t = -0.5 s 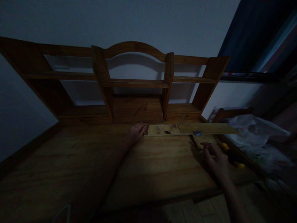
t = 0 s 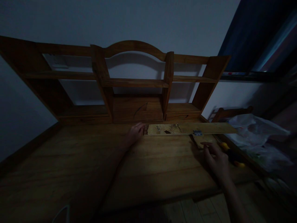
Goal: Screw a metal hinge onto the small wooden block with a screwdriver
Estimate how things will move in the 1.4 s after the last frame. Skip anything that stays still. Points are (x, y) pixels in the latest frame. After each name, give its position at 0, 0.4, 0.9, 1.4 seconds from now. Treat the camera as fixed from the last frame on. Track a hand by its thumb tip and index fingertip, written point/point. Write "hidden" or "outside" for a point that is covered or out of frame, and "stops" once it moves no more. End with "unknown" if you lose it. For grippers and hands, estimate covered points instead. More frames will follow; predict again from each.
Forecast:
left hand: (143, 127)/(147, 125) (155, 126)/(156, 121) (190, 138)/(191, 123) unknown
right hand: (205, 148)/(203, 144) (206, 147)/(202, 143) (206, 147)/(201, 144) (213, 147)/(207, 142)

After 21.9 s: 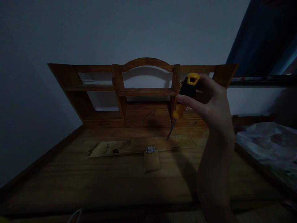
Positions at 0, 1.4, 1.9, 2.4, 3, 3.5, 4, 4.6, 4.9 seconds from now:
yellow and black screwdriver: (181, 105) (162, 127) (167, 122) (167, 122) (154, 123) (153, 126) stops
right hand: (177, 99)/(184, 82) (160, 130)/(162, 117) (165, 122)/(167, 111) (164, 122)/(167, 112) (152, 122)/(155, 115) stops

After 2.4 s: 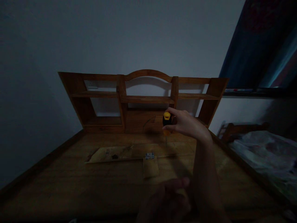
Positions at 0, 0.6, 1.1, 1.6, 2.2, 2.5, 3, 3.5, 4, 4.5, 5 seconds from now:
yellow and black screwdriver: (167, 128) (155, 129) (153, 132) stops
right hand: (164, 128)/(167, 119) (152, 129)/(155, 122) (150, 131)/(152, 123) (150, 130)/(153, 123) (150, 130)/(155, 124) (150, 129)/(154, 123) (150, 128)/(151, 122) (151, 128)/(150, 123) (149, 127)/(149, 121) (148, 126)/(151, 124) (150, 126)/(151, 125)

